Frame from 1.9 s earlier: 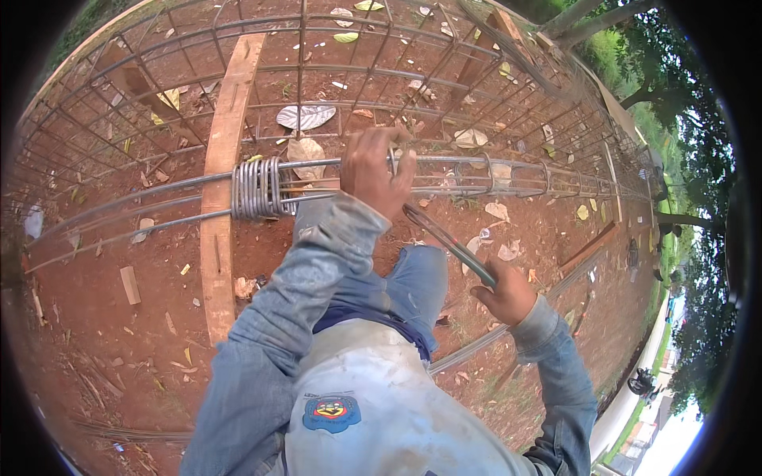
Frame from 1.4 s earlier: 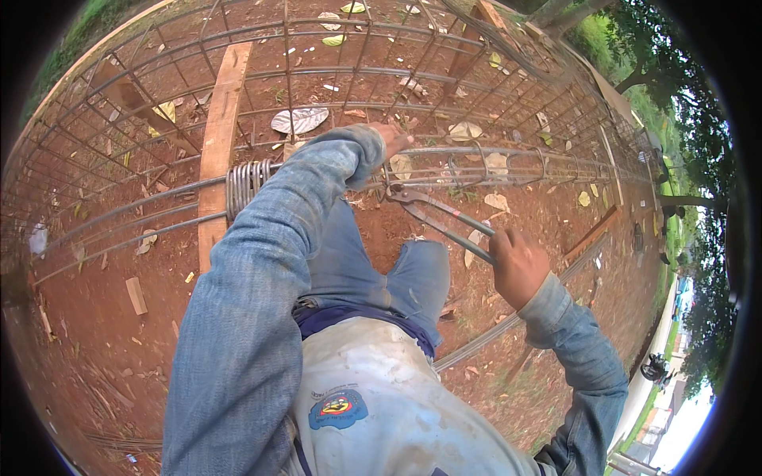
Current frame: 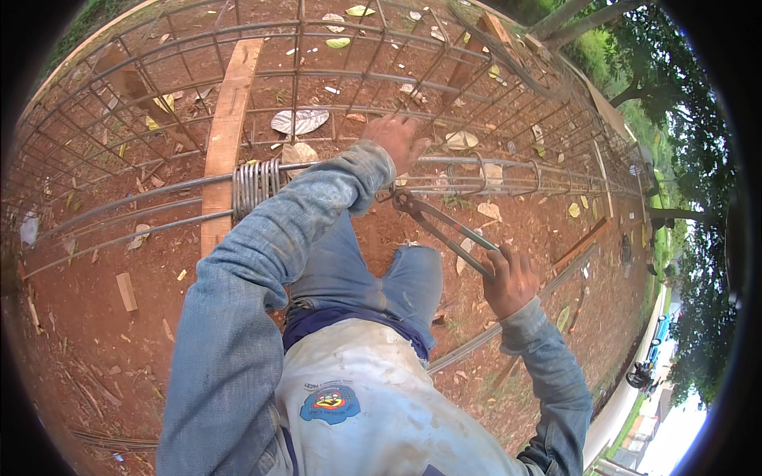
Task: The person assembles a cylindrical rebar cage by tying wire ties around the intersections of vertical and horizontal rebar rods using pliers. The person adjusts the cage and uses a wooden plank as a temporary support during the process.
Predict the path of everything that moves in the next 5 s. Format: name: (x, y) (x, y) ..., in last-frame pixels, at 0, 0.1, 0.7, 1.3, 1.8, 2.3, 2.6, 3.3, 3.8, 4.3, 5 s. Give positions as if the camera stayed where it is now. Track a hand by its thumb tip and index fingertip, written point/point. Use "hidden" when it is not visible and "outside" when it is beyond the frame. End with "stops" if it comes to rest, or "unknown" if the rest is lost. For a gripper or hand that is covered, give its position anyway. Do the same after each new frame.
long pliers with green handles: (448, 231) (460, 240) (437, 239) (425, 237) (418, 246) (412, 242) (419, 251) (419, 250) (433, 249) (421, 263) (418, 249)
left hand: (432, 151)/(419, 134) (454, 211)/(465, 187) (468, 266)/(471, 260) (440, 277)/(446, 270) (431, 290)/(433, 283) (427, 286)/(430, 281) (431, 287)/(438, 285) (424, 278)/(428, 280) (405, 239)/(395, 228) (404, 198)/(399, 206) (403, 227)/(403, 219)
right hand: (493, 266)/(496, 255) (495, 272)/(501, 260) (490, 288)/(463, 279) (447, 302)/(470, 271) (427, 316)/(414, 308) (419, 310)/(453, 283) (422, 327)/(418, 303) (418, 319)/(426, 295) (449, 285)/(465, 267) (420, 314)/(422, 284) (434, 292)/(443, 271)

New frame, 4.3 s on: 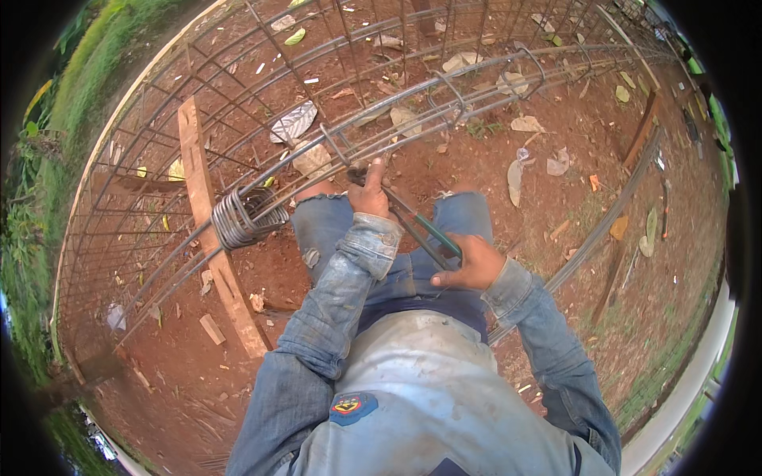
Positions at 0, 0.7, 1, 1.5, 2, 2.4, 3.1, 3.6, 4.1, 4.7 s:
long pliers with green handles: (411, 223) (405, 208) (410, 218) (407, 221) (432, 191) (505, 205) (518, 188) stops
short piece of thin tie wire: hidden hidden hidden hidden hidden (385, 203) (398, 236) (402, 238) (405, 242) (407, 224)
left hand: (376, 159)/(378, 168) (379, 191)/(387, 181) (387, 163)/(391, 173) (374, 187)/(382, 181) (375, 181)/(385, 178) (382, 191)/(389, 195) (388, 222)/(396, 221) (395, 230)/(396, 231) (402, 237)/(398, 233) (400, 216)/(397, 214)
right hand: (440, 276)/(436, 242) (455, 245)/(455, 219) (440, 266)/(452, 228) (429, 267)/(430, 244) (477, 224)/(474, 200) (499, 240)/(509, 226) (403, 250)/(406, 241) (408, 242)/(399, 253) (404, 247)/(399, 256) (411, 228)/(410, 234)

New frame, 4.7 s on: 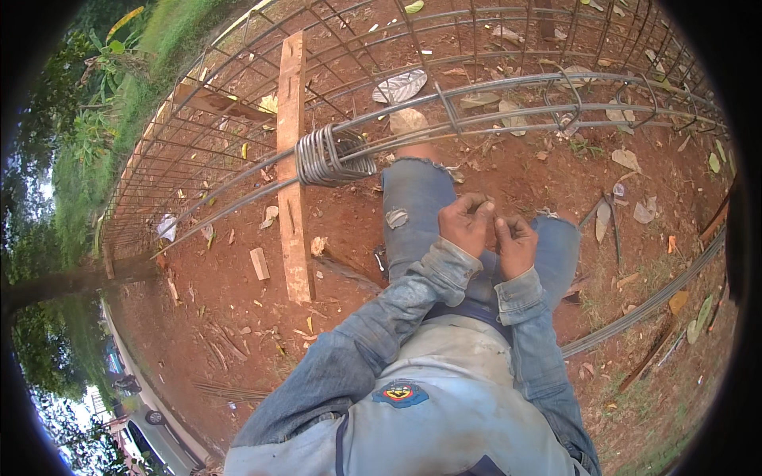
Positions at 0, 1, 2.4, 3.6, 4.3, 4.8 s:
short piece of thin tie wire: (495, 215) (459, 144) (458, 151) (441, 143) (445, 139) (473, 143)
left hand: (491, 204)/(488, 201) (462, 149)/(451, 136) (465, 158)/(458, 143) (445, 140)/(439, 137) (447, 145)/(439, 140) (463, 147)/(452, 149)
right hand: (497, 221)/(495, 226) (502, 219)/(504, 228) (502, 218)/(504, 226) (493, 209)/(488, 207) (459, 136)/(454, 151) (468, 134)/(467, 137)

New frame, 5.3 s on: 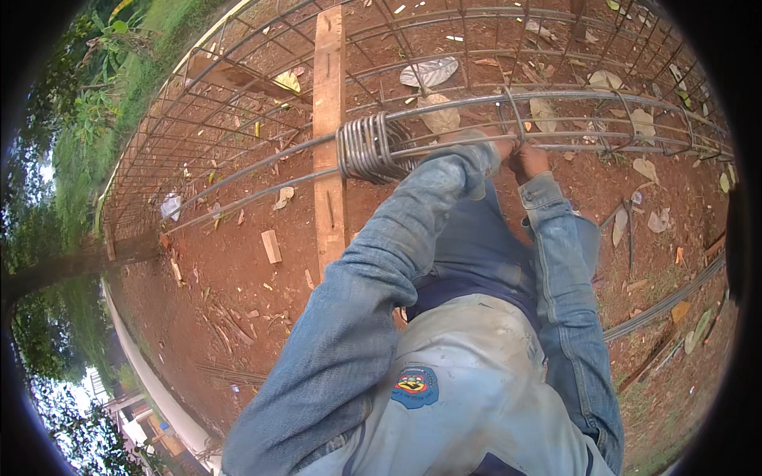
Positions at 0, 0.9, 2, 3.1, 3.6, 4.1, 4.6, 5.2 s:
short piece of thin tie wire: (518, 145) (490, 134) (492, 136) (498, 146) (498, 149) (499, 146) (500, 151) (494, 156)
left hand: (509, 149)/(503, 144) (487, 135)/(484, 139) (498, 137)/(493, 132) (496, 143)/(496, 138) (489, 141)/(483, 137) (500, 146)/(496, 142) (498, 147)/(492, 139) (489, 148)/(482, 149)
right hand: (510, 136)/(510, 140) (492, 130)/(492, 142) (494, 127)/(491, 136) (503, 144)/(502, 135) (506, 144)/(502, 134) (512, 133)/(504, 133) (510, 149)/(506, 139) (498, 162)/(504, 147)

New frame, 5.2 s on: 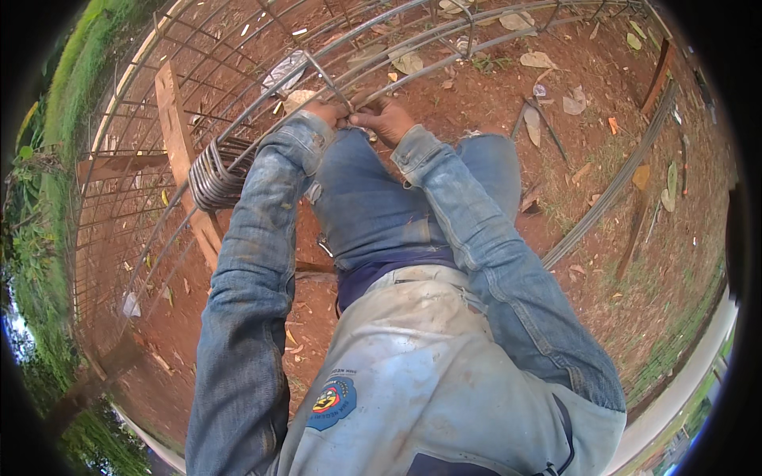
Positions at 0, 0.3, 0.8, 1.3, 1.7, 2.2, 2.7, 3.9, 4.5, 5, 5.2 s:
left hand: (345, 112)/(341, 116) (346, 108)/(343, 112) (347, 107)/(348, 116) (353, 130)/(348, 119) (351, 123)/(345, 108) (329, 113)/(335, 105) (333, 102)/(332, 97) (328, 106)/(324, 108) (338, 105)/(335, 112) (339, 106)/(342, 109) (342, 104)/(343, 112)
right hand: (351, 120)/(352, 103) (360, 103)/(352, 98) (356, 99)/(350, 98) (353, 100)/(351, 98) (355, 98)/(347, 99) (356, 90)/(343, 97) (356, 91)/(346, 97) (358, 88)/(342, 95) (355, 116)/(350, 107) (361, 121)/(352, 114) (361, 120)/(353, 114)

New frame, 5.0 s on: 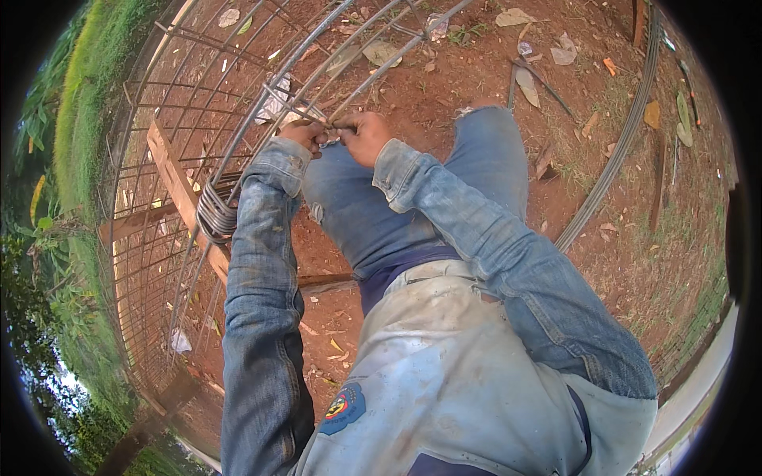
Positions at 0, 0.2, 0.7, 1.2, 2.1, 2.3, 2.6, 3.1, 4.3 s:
left hand: (322, 123)/(327, 124) (324, 121)/(329, 127) (324, 122)/(327, 127) (325, 122)/(326, 126) (324, 127)/(326, 128) (324, 125)/(327, 127) (323, 127)/(325, 131) (322, 124)/(327, 129) (335, 113)/(338, 126)
right hand: (345, 133)/(336, 128) (344, 132)/(336, 128) (343, 112)/(342, 118) (320, 108)/(326, 119) (325, 120)/(324, 118) (328, 118)/(326, 116) (326, 121)/(329, 124) (352, 141)/(348, 144) (334, 132)/(346, 124)

